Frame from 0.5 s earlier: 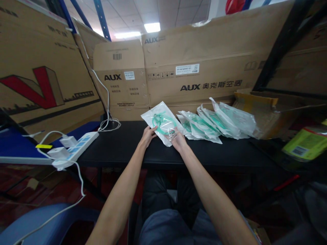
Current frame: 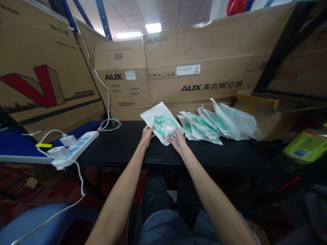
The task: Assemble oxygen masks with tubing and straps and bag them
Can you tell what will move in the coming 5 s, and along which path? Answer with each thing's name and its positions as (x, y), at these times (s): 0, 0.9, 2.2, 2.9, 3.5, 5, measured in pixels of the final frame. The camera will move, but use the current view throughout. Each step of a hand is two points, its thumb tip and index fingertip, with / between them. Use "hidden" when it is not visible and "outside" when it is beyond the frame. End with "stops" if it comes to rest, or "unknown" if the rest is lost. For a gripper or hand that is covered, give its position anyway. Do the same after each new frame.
white and clear plastic pouch: (162, 122) (160, 131) (165, 125) (163, 121) stops
coiled green tubing: (165, 125) (196, 149) (185, 147) (172, 145) (169, 143) (163, 144)
clear green oxygen mask: (170, 133) (181, 144) (174, 147) (160, 143) (159, 139) (155, 139)
left hand: (155, 124)/(155, 123) (154, 123)/(150, 117) (169, 124)/(163, 121) (167, 145)/(166, 138) (165, 141)/(166, 138) (160, 141)/(162, 138)
right hand: (175, 127)/(172, 127) (203, 144)/(204, 145) (196, 140)/(193, 146) (182, 143)/(183, 142) (168, 142)/(164, 141) (166, 142)/(162, 144)

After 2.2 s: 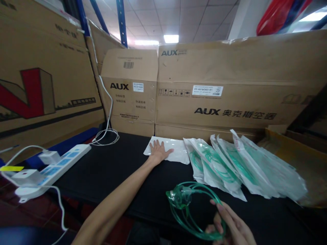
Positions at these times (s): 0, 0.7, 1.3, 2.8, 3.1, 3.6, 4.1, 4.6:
coiled green tubing: (197, 211) (176, 199) (172, 196) (165, 194) (165, 195) (166, 199) stops
clear green oxygen mask: (179, 197) (161, 186) (159, 179) (154, 177) (145, 168) (168, 157) (172, 166) (181, 160)
green elastic strap: hidden hidden hidden hidden (149, 179) (166, 168) (173, 167) (160, 165)
left hand: (175, 150)/(167, 142) (170, 193)/(169, 178) (167, 184)/(169, 179) (161, 183)/(164, 177) (152, 168)/(153, 166) (175, 160)/(174, 152) (163, 168)/(164, 158) (153, 167)/(154, 159)
right hand: (214, 202)/(205, 198) (190, 192)/(190, 185) (171, 185)/(166, 182) (168, 185)/(163, 186) (168, 188)/(165, 184) (168, 190)/(168, 176) (167, 168)/(168, 162) (180, 162)/(176, 163)

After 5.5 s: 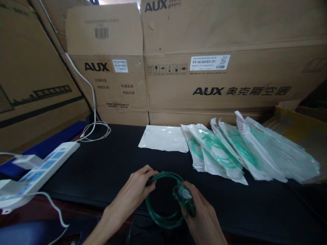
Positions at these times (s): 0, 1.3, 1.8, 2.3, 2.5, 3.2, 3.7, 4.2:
coiled green tubing: (166, 199) (151, 174) (121, 148) (125, 135) stops
clear green oxygen mask: (184, 196) (199, 185) (197, 184) (195, 183) (188, 178) (177, 165) (184, 171) (179, 175)
green elastic strap: hidden (202, 196) (200, 194) (198, 192) (192, 199) (174, 186) (167, 183) (154, 177)
left hand: (156, 181)/(163, 177) (155, 195)/(158, 189) (113, 157)/(119, 156) (124, 141)/(128, 135) (161, 169)/(164, 155) (175, 178)/(168, 162) (157, 182)/(156, 178) (143, 172)/(145, 168)
right hand: (186, 202)/(178, 184) (188, 189)/(194, 185) unknown

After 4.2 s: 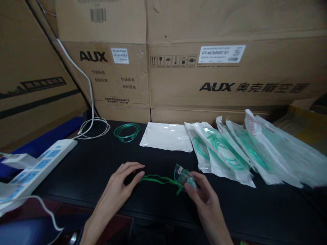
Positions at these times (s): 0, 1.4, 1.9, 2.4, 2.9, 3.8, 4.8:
green elastic strap: (158, 180) (142, 201) (180, 183) (182, 186) (170, 186) (172, 197) (111, 169)
small metal nose clip: hidden (175, 176) (174, 177) (178, 174) (179, 167) hidden hidden
left hand: (146, 174)/(148, 168) (180, 187)/(181, 196) (179, 186)/(175, 191) (181, 196)/(180, 206) (179, 187)/(177, 190) (180, 193)/(176, 205) (104, 160)/(105, 165)

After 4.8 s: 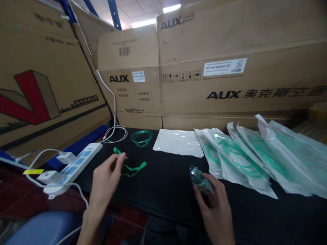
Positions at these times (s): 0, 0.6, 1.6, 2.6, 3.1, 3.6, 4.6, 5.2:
clear green oxygen mask: (200, 180) (196, 180) (190, 183) (189, 187) (189, 186) (192, 191) (196, 192) (192, 196)
green elastic strap: (130, 167) (112, 164) stops
small metal nose clip: hidden hidden (185, 178) (185, 185) (185, 188) (187, 190) (188, 187) (186, 189)
left hand: (126, 157)/(126, 163) (115, 164)/(110, 159) (183, 177)/(186, 182) (185, 189)/(188, 191) (184, 187)/(189, 187) (185, 192)/(188, 189) (188, 189)/(191, 194) (188, 188)/(185, 185)
right hand: (197, 187)/(202, 176) (194, 188)/(197, 176) (192, 191)/(191, 176) (190, 194)/(189, 183) (190, 192)/(187, 177) (191, 195)/(188, 182) (190, 189)/(189, 184) (190, 189)/(187, 182)

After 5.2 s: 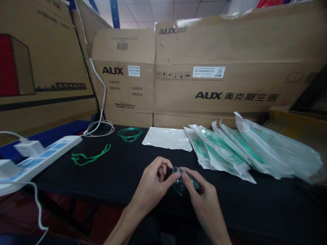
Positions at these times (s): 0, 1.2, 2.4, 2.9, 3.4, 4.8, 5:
clear green oxygen mask: (183, 182) (182, 185) (176, 183) (142, 152) stops
small metal nose clip: (178, 173) (172, 178) (113, 168) (110, 168) stops
plastic pouch with green mask kit: (220, 151) (220, 151) (220, 151) (220, 151) (220, 151) (209, 127) (204, 124)
left hand: (179, 173)/(176, 172) (172, 183)/(176, 172) (114, 172)/(117, 156) (109, 173)/(114, 158) (107, 166)/(110, 159) (205, 115)/(205, 119) (196, 115)/(197, 118)
right hand: (181, 173)/(178, 170) (181, 174)/(177, 180) (176, 176)/(173, 172) (139, 147)/(141, 148) (143, 149)/(144, 145) (255, 170)/(245, 165) (238, 161)/(228, 155)

